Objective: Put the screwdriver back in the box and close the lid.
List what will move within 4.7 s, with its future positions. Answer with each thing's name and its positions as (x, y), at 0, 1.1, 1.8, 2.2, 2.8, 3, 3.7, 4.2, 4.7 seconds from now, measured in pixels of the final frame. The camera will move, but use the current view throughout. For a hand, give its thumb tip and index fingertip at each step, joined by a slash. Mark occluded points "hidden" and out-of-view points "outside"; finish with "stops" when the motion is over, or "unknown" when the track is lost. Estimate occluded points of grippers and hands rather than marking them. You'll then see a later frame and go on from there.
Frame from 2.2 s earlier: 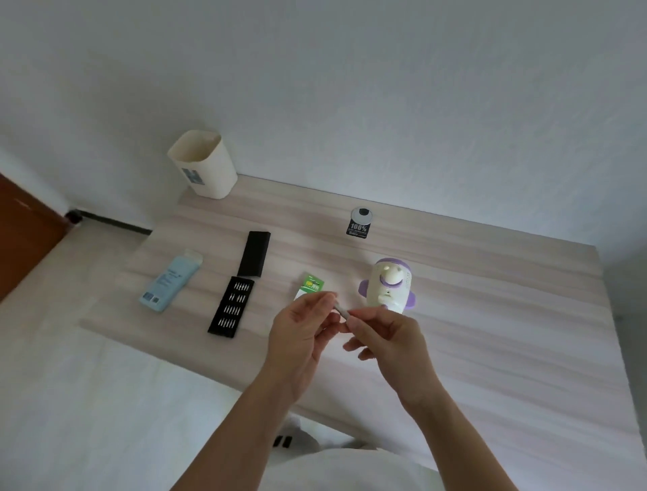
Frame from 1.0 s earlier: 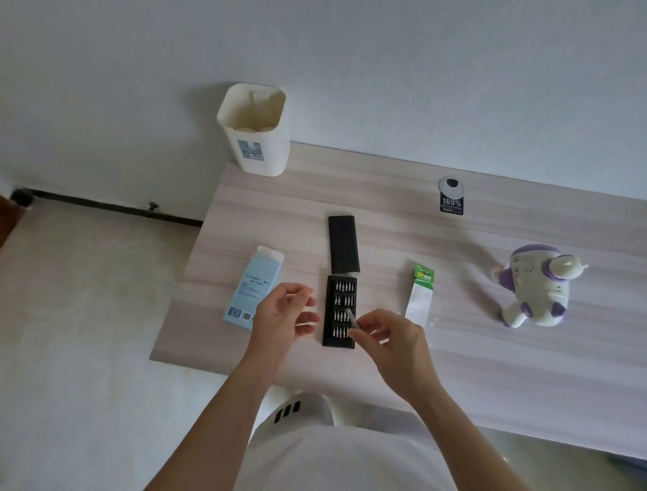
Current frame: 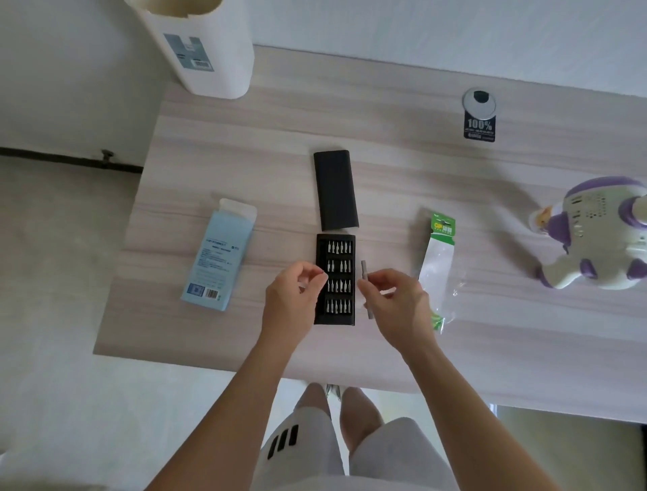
slim silver screwdriver: (367, 289) (363, 281) (364, 284) (363, 284) (361, 282) (360, 269) stops
left hand: (322, 274)/(324, 276) (341, 261)/(325, 260) (343, 259)/(312, 257) (329, 296)/(332, 266) (334, 296)/(335, 266) stops
right hand: (362, 280)/(363, 284) (359, 271)/(361, 276) (359, 272)/(360, 277) (359, 272)/(360, 276) stops

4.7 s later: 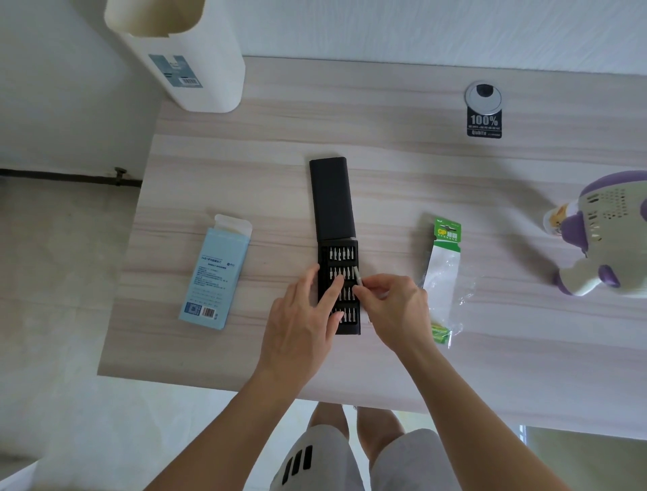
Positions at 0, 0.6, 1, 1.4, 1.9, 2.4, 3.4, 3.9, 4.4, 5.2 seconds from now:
slim silver screwdriver: (359, 280) (358, 288) (344, 298) (322, 281) (321, 272) (323, 268) (324, 281) stops
left hand: (336, 314)/(335, 277) (343, 299)/(345, 285) (349, 300)/(344, 296) (325, 289)/(322, 288) (324, 276)/(319, 273) (327, 273)/(319, 271) (327, 290)/(319, 255) (323, 289)/(316, 258) (326, 306)/(320, 273) (307, 296)/(291, 259)
right hand: (359, 284)/(357, 285) (356, 282)/(357, 280) (344, 294)/(344, 294) (358, 282)/(357, 275) (353, 275)/(357, 251) (353, 276)/(355, 252) (352, 272)/(352, 252) (348, 275)/(352, 248) (351, 278)/(353, 251) (355, 250)/(364, 232)

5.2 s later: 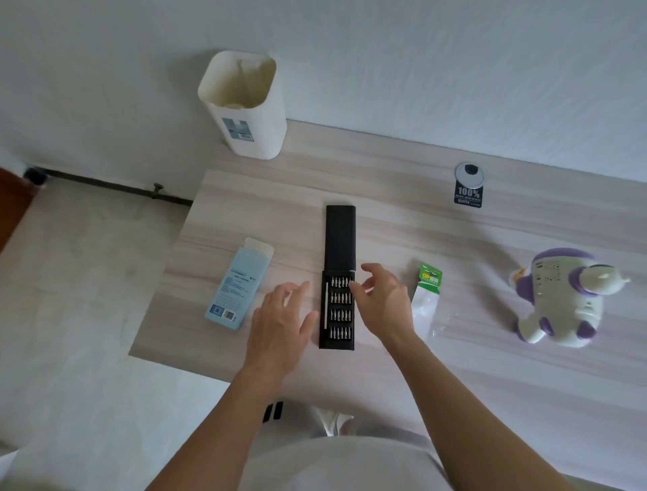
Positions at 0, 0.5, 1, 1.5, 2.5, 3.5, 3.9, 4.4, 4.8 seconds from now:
slim silver screwdriver: (327, 306) (327, 306) (327, 306) (327, 306) (324, 276) (301, 190) (307, 189) (300, 179) (310, 168)
black screwdriver bit tray: (338, 310) (338, 310) (338, 310) (338, 310) (337, 281) (320, 181) (327, 179) (318, 166) (331, 155)
black screwdriver case cover: (341, 238) (338, 232) (338, 231) (373, 261) (373, 277) (334, 271) (334, 272) (334, 261) (336, 241)
left hand: (311, 311)/(303, 281) (318, 300)/(306, 266) (309, 293)/(305, 261) (309, 297)/(305, 278) (329, 267)/(338, 261) (335, 221)/(338, 196) (343, 221)/(343, 198) (342, 224)/(341, 193) (334, 201)/(349, 202)
right hand: (354, 280)/(363, 267) (321, 241)/(361, 243) (323, 243)/(358, 239) (372, 264)/(374, 274) (380, 282)/(367, 283) (345, 274)/(340, 292) (344, 275)/(338, 290) (333, 299)/(338, 301) (327, 274)/(355, 273)

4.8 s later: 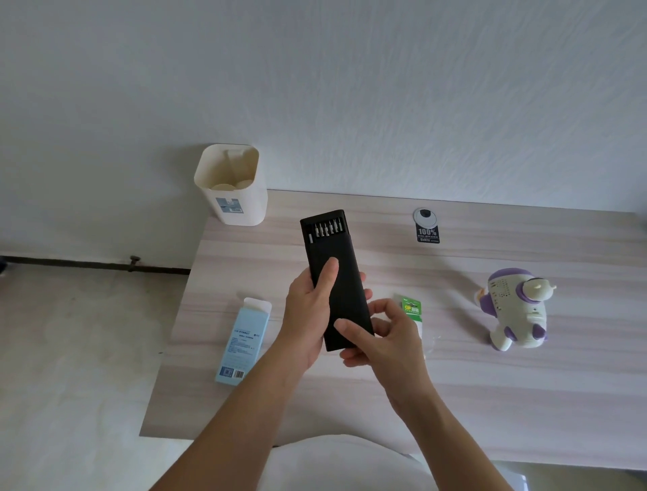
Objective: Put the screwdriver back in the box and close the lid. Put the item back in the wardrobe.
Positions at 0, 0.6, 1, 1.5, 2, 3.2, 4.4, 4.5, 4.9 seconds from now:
black screwdriver bit tray: (325, 227) (344, 217) (346, 220) hidden hidden hidden hidden hidden hidden
black screwdriver case cover: (340, 293) (351, 276) (350, 279) (344, 285) (344, 303) (298, 347) (344, 326) (347, 328) (365, 344)
light blue cardboard box: (243, 343) (243, 343) (243, 343) (243, 343) (243, 343) (244, 338) (314, 330) (320, 329) (342, 345)
left hand: (334, 262)/(343, 260) (349, 256)/(358, 266) (351, 285)/(352, 271) (345, 290)/(348, 279) (342, 306)/(348, 301) (261, 354)/(228, 336) (338, 341)/(302, 307) (343, 338)/(308, 307) (358, 345)/(348, 334)
right hand: (338, 320)/(358, 316) (360, 292)/(356, 319) (360, 297)/(352, 294) (359, 310)/(349, 301) (353, 321)/(347, 321) (301, 347)/(301, 347) (343, 330)/(339, 323) (348, 330)/(340, 325) (364, 343)/(349, 343)

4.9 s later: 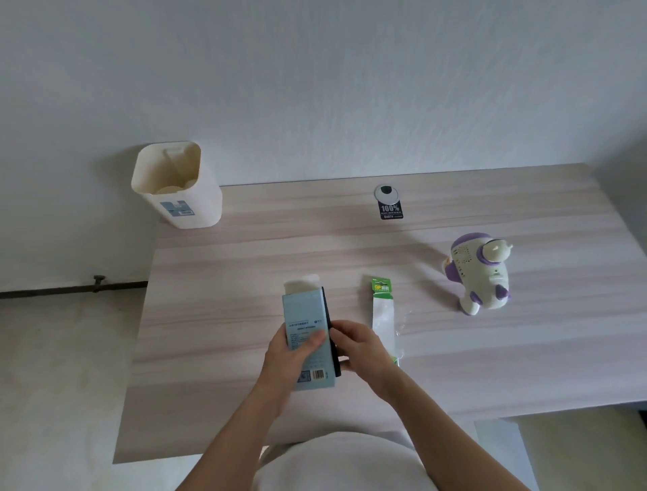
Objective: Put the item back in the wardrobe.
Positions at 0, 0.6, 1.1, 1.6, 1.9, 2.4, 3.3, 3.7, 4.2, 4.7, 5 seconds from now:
black screwdriver case cover: (332, 332) (357, 340) (336, 337) (320, 320) (310, 308) (258, 348) outside outside hidden hidden hidden
light blue cardboard box: (308, 337) (345, 337) (320, 335) (297, 318) (279, 312) (226, 387) outside hidden hidden hidden hidden
green and white battery pack: (384, 323) (384, 323) (388, 321) (384, 306) (361, 289) (293, 320) outside hidden hidden hidden hidden
left hand: (324, 334)/(314, 324) (354, 344)/(342, 330) (332, 341)/(320, 328) (315, 321)/(309, 314) (302, 309)/(297, 301) (251, 358)/(238, 348) outside outside unknown
right hand: (331, 331)/(316, 333) (383, 334)/(408, 342) (372, 342)/(387, 344) (375, 323)/(376, 325) (356, 301)/(354, 302) (293, 318)/(296, 325) outside outside outside unknown

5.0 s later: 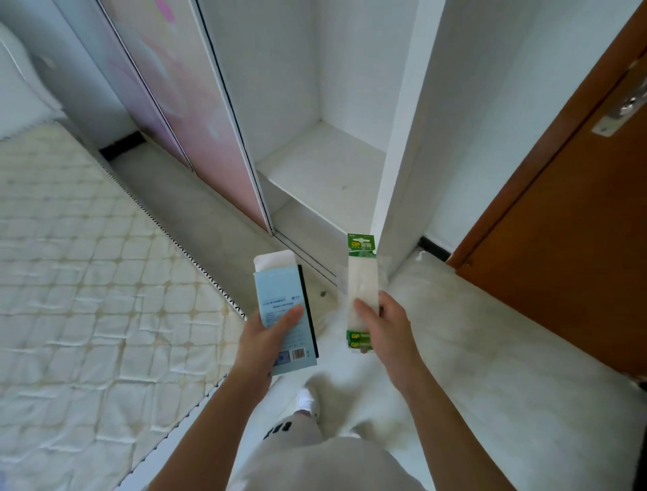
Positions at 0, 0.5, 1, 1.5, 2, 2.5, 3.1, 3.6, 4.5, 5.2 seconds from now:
black screwdriver case cover: (308, 312) (268, 236) (247, 171) (264, 146) (290, 133) (310, 145) (334, 177) (345, 188) (339, 190) (338, 189)
light blue cardboard box: (285, 316) (250, 243) (233, 176) (250, 148) (277, 134) (299, 145) (325, 179) (334, 189) (324, 179) (314, 178)
green and white battery pack: (362, 292) (314, 217) (282, 154) (287, 136) (317, 126) (334, 151) (351, 190) (356, 196) stops
left hand: (301, 313)/(296, 308) (260, 236)/(258, 239) (240, 168)/(240, 175) (258, 143)/(255, 145) (284, 134)/(284, 136) (303, 147)/(304, 147) (327, 181)/(325, 180) (337, 191)/(335, 190) (323, 176)/(324, 177) (313, 173)/(311, 173)
right hand: (357, 301)/(357, 297) (310, 225)/(310, 225) (279, 158)/(281, 162) (284, 140)/(286, 146) (310, 126)/(317, 136) (329, 154)/(326, 159) (345, 192)/(348, 196) (353, 200)/(360, 201) (352, 195)/(363, 196) (330, 187)/(351, 187)

